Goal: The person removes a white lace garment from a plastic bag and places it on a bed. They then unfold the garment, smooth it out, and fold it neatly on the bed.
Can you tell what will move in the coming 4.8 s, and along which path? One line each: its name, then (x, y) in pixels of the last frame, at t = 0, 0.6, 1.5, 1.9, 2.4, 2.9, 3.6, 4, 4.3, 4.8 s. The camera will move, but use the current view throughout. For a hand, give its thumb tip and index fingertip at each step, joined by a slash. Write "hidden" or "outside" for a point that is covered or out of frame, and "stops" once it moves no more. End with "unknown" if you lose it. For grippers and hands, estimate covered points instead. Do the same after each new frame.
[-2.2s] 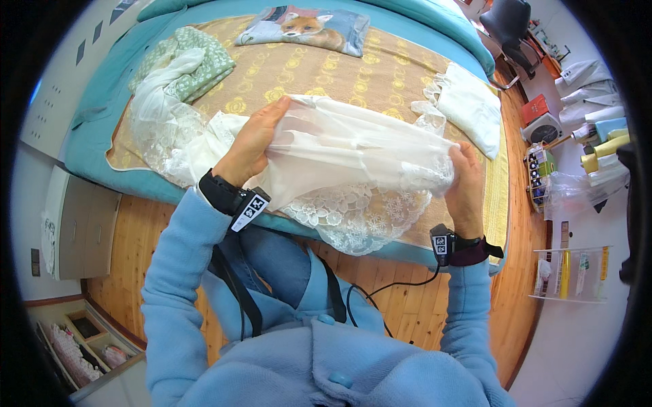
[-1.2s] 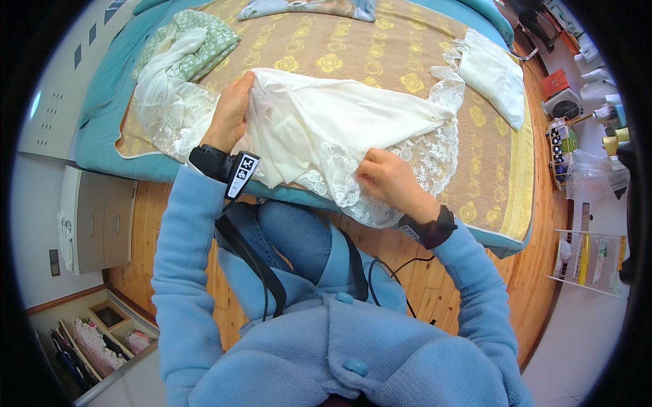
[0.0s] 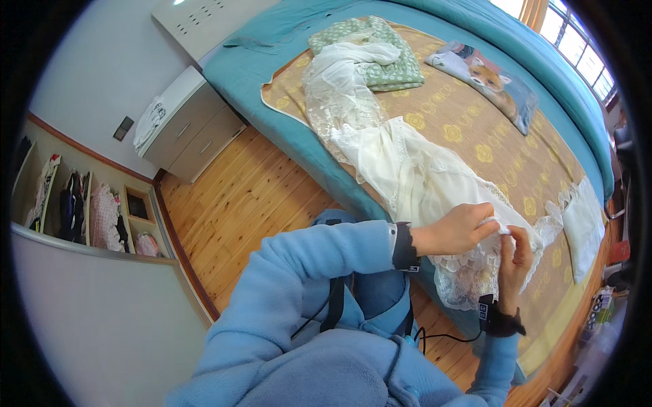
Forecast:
white lace garment: (443, 198) (440, 185) (469, 238) (482, 246) (469, 239) (477, 242) (547, 100) (584, 111) (510, 159) (489, 204)
left hand: (493, 225)/(485, 222) (478, 219)/(483, 210) (435, 207)/(441, 195) (449, 158)/(448, 164) (425, 175)/(414, 179) (435, 199)/(416, 198) unknown
right hand: (504, 238)/(506, 232) (531, 245)/(540, 237) (539, 305)/(535, 303) (518, 320)/(516, 314) (520, 266)/(521, 267) (560, 252)/(556, 249) (528, 212)/(516, 184) (582, 188)/(577, 124) (559, 232)/(549, 214) (567, 255)/(564, 254)

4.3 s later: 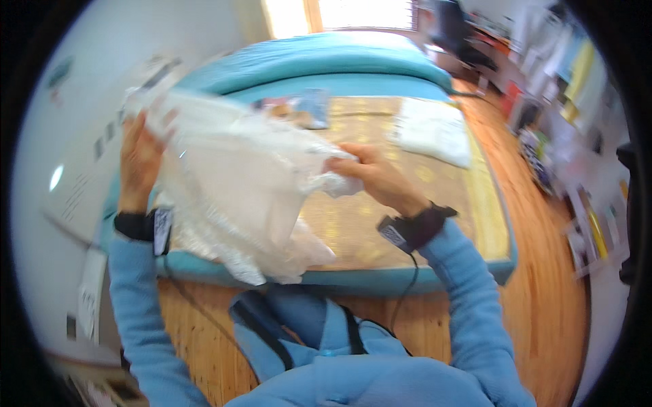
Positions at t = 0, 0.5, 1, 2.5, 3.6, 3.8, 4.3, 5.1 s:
white lace garment: (244, 178) (330, 200) (325, 209) (237, 175) (329, 211) (340, 225) (293, 223) (276, 213)
left hand: (145, 112)/(150, 92) (277, 167)/(266, 144) (259, 196)/(250, 196) (42, 133)/(44, 145) (253, 155)/(248, 155) (242, 164)/(235, 159) (264, 278)/(254, 281) (217, 268)/(238, 270)
right hand: (333, 171)/(323, 169) (429, 162)/(429, 164) (416, 165)/(419, 170) unknown

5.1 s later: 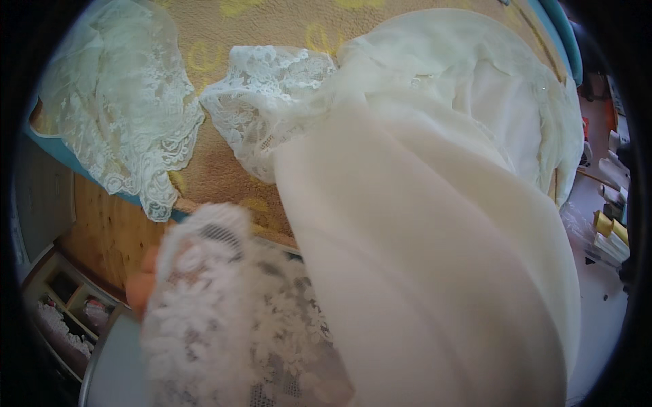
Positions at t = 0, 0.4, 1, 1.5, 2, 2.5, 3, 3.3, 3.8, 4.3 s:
white lace garment: (418, 198) (429, 213) (419, 145) (362, 134) (398, 174) (421, 222) (402, 239) (412, 263) (442, 277) (433, 195)
left hand: (148, 332)/(197, 289) (130, 196)/(146, 182) unknown
right hand: (504, 295)/(394, 210) (459, 335)/(374, 292) (390, 346)/(382, 316) (423, 14)/(406, 25) (458, 160)/(427, 134) (526, 172)/(473, 92) (483, 182)/(401, 129) (534, 212)/(508, 137) (564, 208)/(546, 136) (544, 117)/(541, 113)

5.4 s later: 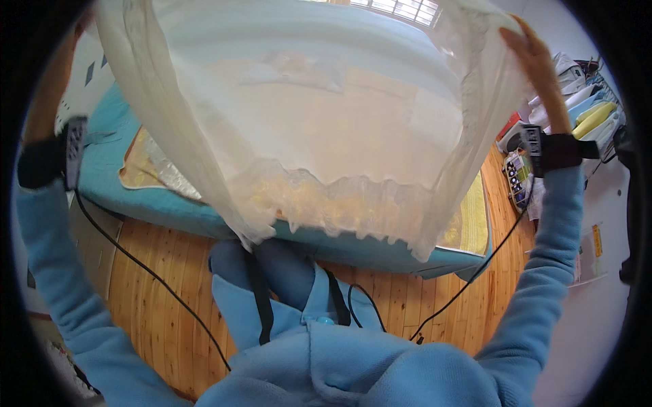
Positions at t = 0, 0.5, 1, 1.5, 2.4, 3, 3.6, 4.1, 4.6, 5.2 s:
white lace garment: (321, 122) (303, 84) (350, 192) (329, 174) (307, 168) (276, 174) (307, 152) (324, 160) (330, 170) (331, 170)

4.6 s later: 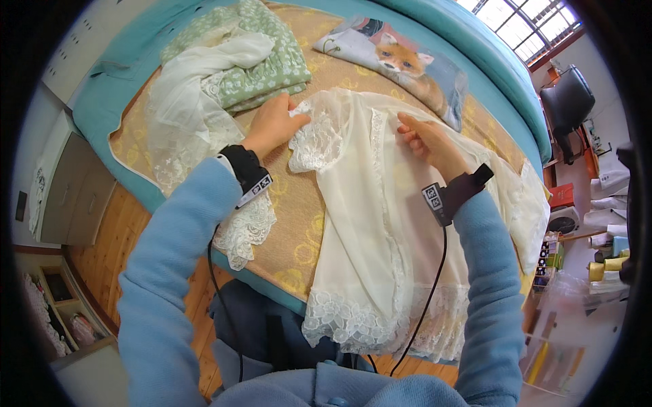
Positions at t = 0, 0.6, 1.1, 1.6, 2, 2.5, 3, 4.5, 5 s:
white lace garment: (397, 219) (396, 214) (399, 219) (394, 221) (394, 217) (389, 213) (389, 212) (409, 247) (409, 249)
left hand: (307, 115)/(290, 106) (297, 78)/(286, 75) (301, 87)/(298, 85) (344, 99)/(349, 85) (345, 86)/(338, 79) (338, 61)/(331, 60) (332, 57)/(326, 58) (283, 316)/(290, 307) (276, 312)/(281, 303)
right hand: (399, 119)/(402, 130) (430, 106)/(429, 109) (432, 104)/(427, 108) (414, 102)/(419, 95) (424, 90)/(432, 86) (412, 89)/(419, 85) (410, 94)/(413, 102) (431, 350)/(438, 344) (452, 358)/(452, 359)

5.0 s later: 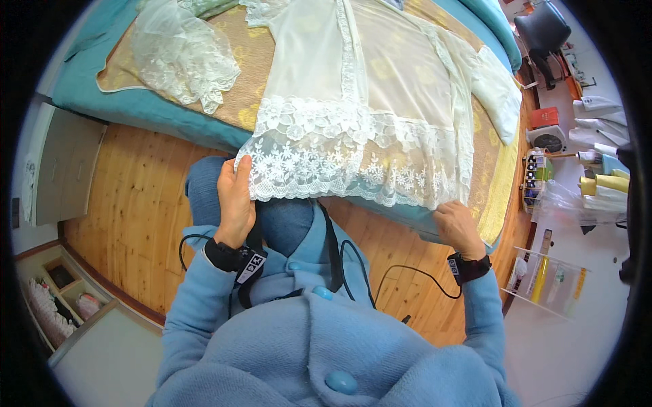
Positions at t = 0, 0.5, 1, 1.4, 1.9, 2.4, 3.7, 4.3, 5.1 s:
white lace garment: (367, 97) (370, 94) (363, 92) (344, 85) (351, 81) (349, 75) (365, 83) (351, 75) (356, 83)
left hand: (243, 157)/(250, 154) (243, 158)/(250, 156) (247, 160)/(252, 159) (274, 179)/(263, 169) (324, 196)/(314, 158) (283, 208)/(283, 201) (269, 134)/(260, 148) (261, 14)/(246, 17) (242, 9)/(239, 10)
right hand: (442, 219)/(442, 218) (473, 186)/(475, 181) (377, 153)/(378, 149) (389, 145)/(386, 147) (416, 161)/(424, 124) (420, 142)/(419, 139) (378, 18)/(385, 24) outside/(357, 3) (383, 19)/(382, 22)

